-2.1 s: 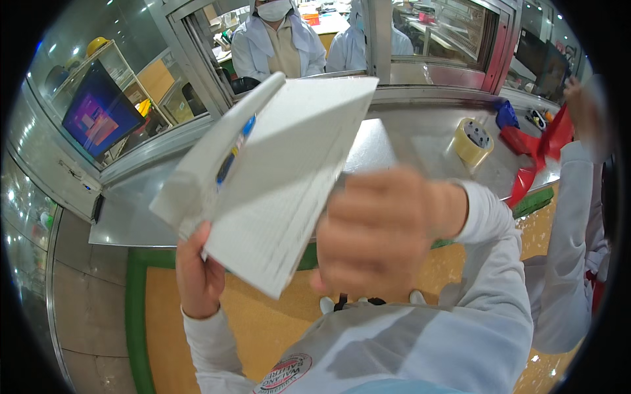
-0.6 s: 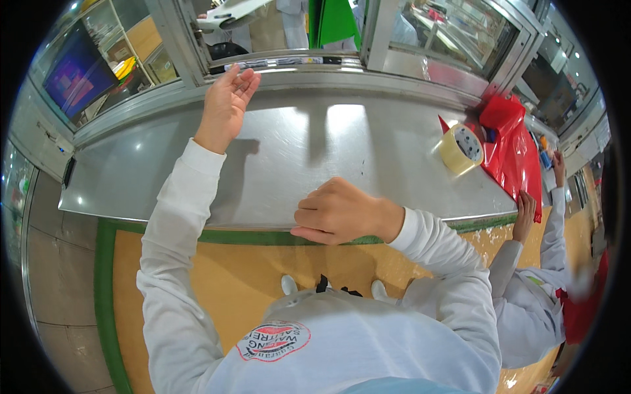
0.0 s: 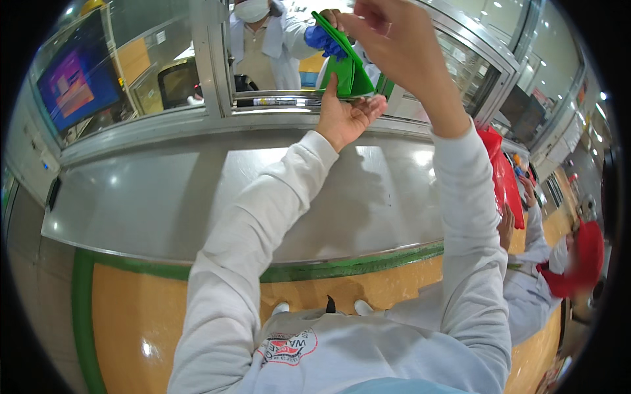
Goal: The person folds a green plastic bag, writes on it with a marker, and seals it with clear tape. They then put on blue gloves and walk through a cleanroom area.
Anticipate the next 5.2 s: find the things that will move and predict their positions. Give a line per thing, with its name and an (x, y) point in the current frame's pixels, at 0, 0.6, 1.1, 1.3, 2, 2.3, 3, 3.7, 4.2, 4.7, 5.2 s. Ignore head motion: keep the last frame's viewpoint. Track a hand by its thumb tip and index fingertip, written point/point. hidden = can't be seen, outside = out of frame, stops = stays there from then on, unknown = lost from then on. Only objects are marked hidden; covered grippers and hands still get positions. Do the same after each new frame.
green plastic bag: (347, 69) (302, 71) (312, 120) (319, 173) (372, 268) (396, 298) (134, 210) (63, 217) (87, 216) (94, 221) (88, 210)
blue gloves: (323, 41) (300, 51) (355, 141) (376, 215) (304, 248) (324, 344) (106, 243) (65, 194) (53, 175) (55, 192) (57, 197)
black marker with white barrel: (271, 101) (271, 101) hidden hidden hidden hidden hidden (288, 77) (210, 150) (210, 175) (208, 105)
black marker cap: (246, 102) hidden hidden hidden hidden hidden hidden (73, 143) (54, 180) (77, 178) hidden
left hand: (331, 73)/(366, 91) (303, 86)/(306, 89) (354, 163)/(352, 110) (364, 226)/(376, 211) (309, 260)/(313, 263) (346, 331)/(346, 346) (120, 259)/(112, 229) (41, 168)/(41, 172) (53, 175)/(51, 171) (53, 197)/(54, 188) (55, 197)/(58, 198)
right hand: (343, 21)/(359, 15) (318, 59)/(327, 56) (352, 150)/(361, 138) (356, 221)/(363, 209) (429, 307)/(435, 291) (457, 319)/(458, 302) (204, 131)/(220, 130) (93, 151)/(98, 140) (48, 203)/(51, 191) (74, 202)/(68, 196) (67, 163)/(65, 161)

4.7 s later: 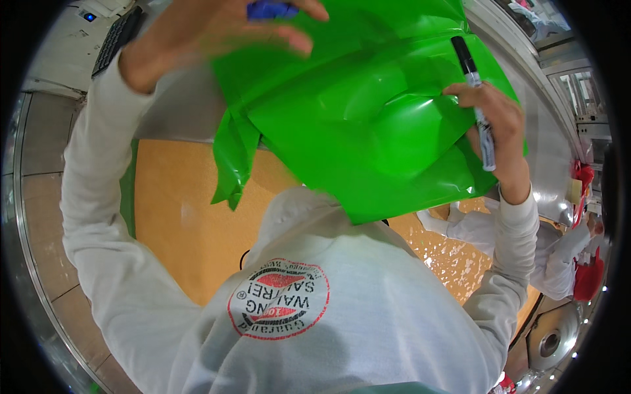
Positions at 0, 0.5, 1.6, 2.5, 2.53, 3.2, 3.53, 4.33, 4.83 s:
green plastic bag: (365, 113) (375, 95) (363, 98) (363, 98) (363, 98) (363, 98) (363, 98) (363, 98) (360, 136)
blue gloves: (271, 10) (254, 28) (237, 23) (295, 52) (297, 59) (230, 56) (296, 64) hidden hidden
black marker with white barrel: (475, 103) (508, 46) (422, 50) (430, 19) (429, 20) (378, 21) (395, 76) (369, 95) (384, 88)
black marker cap: (462, 54) hidden (398, 93) outside outside outside (295, 8) (297, 69) (302, 55)
left hand: (302, 29)/(318, 1) (298, 31)/(289, 34) (271, 36)/outside outside/(293, 29) outside/(278, 30) (241, 1)/(249, 30) (317, 9)/(306, 32) (293, 87)/(282, 58) (303, 74)/(292, 42)
right hand: (458, 115)/(465, 100) (487, 18)/(483, 7) outside/(421, 38) outside/(434, 6) outside/(435, 8) (339, 4)/(367, 29) (374, 89)/(383, 77) (324, 102)/(363, 97) (321, 100)/(365, 92)

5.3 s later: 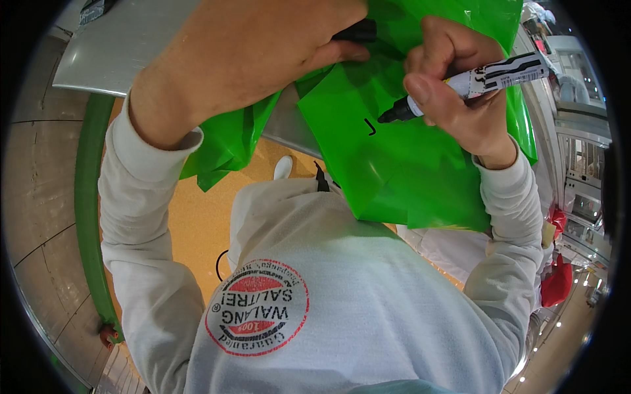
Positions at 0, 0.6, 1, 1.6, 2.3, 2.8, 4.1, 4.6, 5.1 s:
green plastic bag: (380, 123) (386, 120) (381, 131) (380, 132) (380, 131) (384, 124) (389, 120) (389, 117) (389, 114)
blue gloves: hidden hidden (297, 101) (286, 104) (291, 106) (292, 106) (322, 86) (321, 84) (314, 81)
black marker with white barrel: (463, 87) (482, 85) (462, 91) (468, 94) (463, 88) (482, 76) (489, 70) (486, 58) (486, 53)
black marker cap: (357, 32) (359, 30) (334, 89) (324, 83) (327, 88) (330, 87) (356, 74) (354, 72) (348, 69)
left hand: (351, 51)/(340, 14) (356, 51)/(342, 10) (338, 149)/(331, 78) (319, 166)/(322, 75) (331, 165)/(345, 81) (331, 162)/(348, 73) (356, 139)/(349, 64) (355, 140)/(324, 64) (350, 137)/(318, 60)
right hand: (403, 84)/(443, 88) (425, 71)/(464, 86) (406, 90)/(442, 93) (397, 91)/(447, 93) (404, 86)/(448, 90) (423, 73)/(463, 82) (437, 55)/(476, 71) (442, 47)/(478, 59) (438, 40)/(475, 54)

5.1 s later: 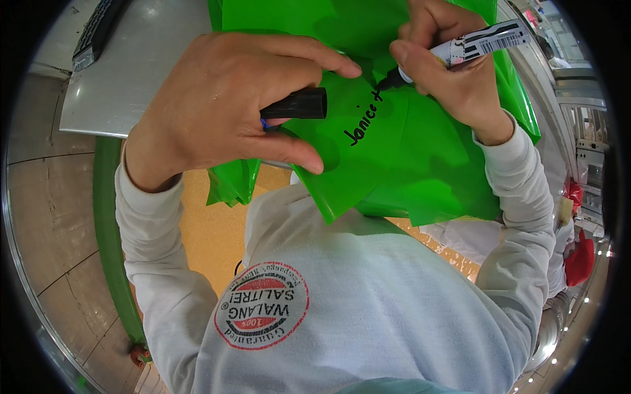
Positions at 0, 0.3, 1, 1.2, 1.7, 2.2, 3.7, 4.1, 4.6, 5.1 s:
green plastic bag: (380, 118) (379, 114) (367, 108) (366, 106) (380, 115) (387, 57) stops
blue gloves: (264, 123) (261, 123) (275, 117) (275, 114) (269, 118) hidden (556, 95) (542, 120) (520, 54) (529, 58)
black marker with white barrel: (451, 54) (463, 46) (433, 123) (436, 121) (464, 65) (517, 20) (603, 159) (581, 105) (582, 103) hidden
black marker cap: (296, 104) (291, 106) (300, 100) (301, 99) (295, 102) (288, 39) (601, 146) hidden hidden hidden
roll of clear tape: (566, 209) (566, 209) (566, 209) (566, 209) (566, 209) (566, 209) (566, 209) (566, 209) (566, 209) (592, 222)
left hand: (306, 167)/(264, 104) (301, 168)/(263, 106) (306, 170)/(285, 93) (306, 172)/(285, 92) (304, 168)/(265, 104) (335, 120)/(299, 52) (590, 164)/(589, 150) (581, 178)/(580, 172) (560, 105)/(566, 101) (565, 119)/(577, 101)
right hand: (391, 51)/(439, 57) (401, 47)/(450, 53) (355, 139)/(400, 124) (354, 131)/(404, 122) (409, 48)/(450, 61) unknown

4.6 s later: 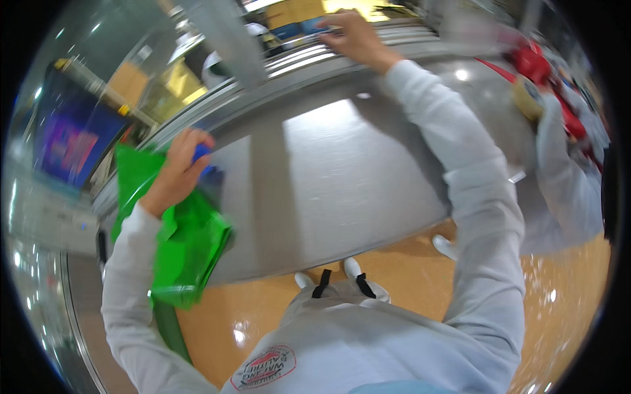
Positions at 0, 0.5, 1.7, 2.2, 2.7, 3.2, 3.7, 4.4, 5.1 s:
roll of clear tape: (527, 98) (513, 88) (217, 369) (199, 385) (257, 367) (452, 201) (472, 168) (425, 165) (402, 223)
left hand: (205, 164)/(206, 149) (214, 166)/(202, 130) (186, 378)/(176, 341) (165, 372)/(167, 370) (211, 335)/(210, 329) (441, 161)/(425, 154) (413, 53)/(408, 65) (357, 58)/(350, 77) (383, 92)/(366, 92)
right hand: (318, 36)/(317, 26) (500, 72)/(516, 64) (250, 390)/(242, 375) outside (265, 384)/(261, 364) (438, 245)/(436, 225) (476, 224)/(472, 207) (421, 204)/(426, 186) (415, 227)/(410, 216)

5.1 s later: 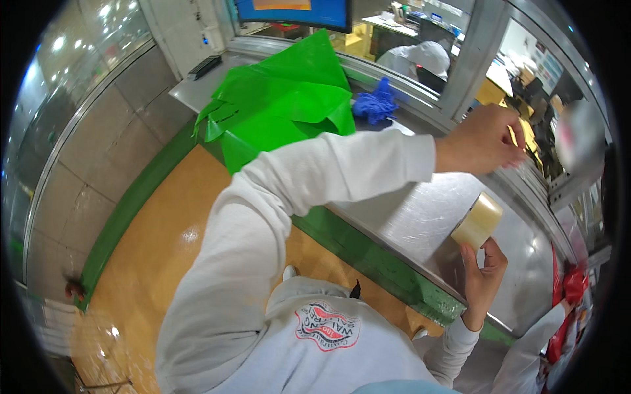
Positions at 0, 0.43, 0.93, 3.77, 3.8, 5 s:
roll of clear tape: (477, 223) (470, 188) (519, 223) (528, 200) (529, 204) (518, 181)
left hand: (521, 157)/(515, 153) (496, 124)/(496, 131) (535, 172)/(542, 171) (542, 161)/(543, 153) (543, 162)/(544, 154) (531, 148)/(536, 150)
right hand: (464, 247)/(468, 238) (456, 224)/(461, 220) (503, 245)/(508, 241) (577, 304)/(575, 306) (577, 302)/(575, 304) (558, 254)/(557, 246)

